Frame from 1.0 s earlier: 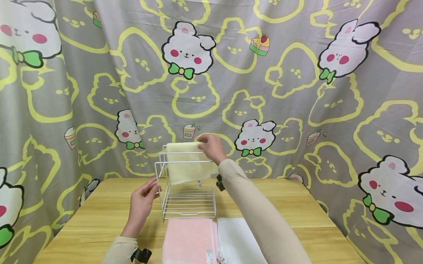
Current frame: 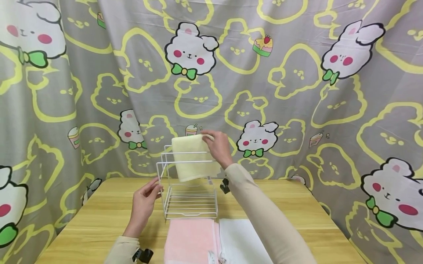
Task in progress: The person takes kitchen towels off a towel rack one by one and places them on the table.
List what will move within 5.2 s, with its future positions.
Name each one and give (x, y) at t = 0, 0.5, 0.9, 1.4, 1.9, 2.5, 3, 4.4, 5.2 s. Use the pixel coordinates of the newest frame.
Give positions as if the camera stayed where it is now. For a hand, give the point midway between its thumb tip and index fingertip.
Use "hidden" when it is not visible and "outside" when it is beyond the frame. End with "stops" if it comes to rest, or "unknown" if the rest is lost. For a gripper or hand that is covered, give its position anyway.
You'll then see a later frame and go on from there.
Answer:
pale yellow kitchen towel: (195, 157) (195, 152) (201, 146) (214, 140) (226, 137) (238, 143) (249, 154) (243, 201) (239, 200)
right hand: (201, 135) (205, 127) (214, 124) (230, 120) (241, 117) (254, 120) (265, 129) (250, 172) (247, 176)

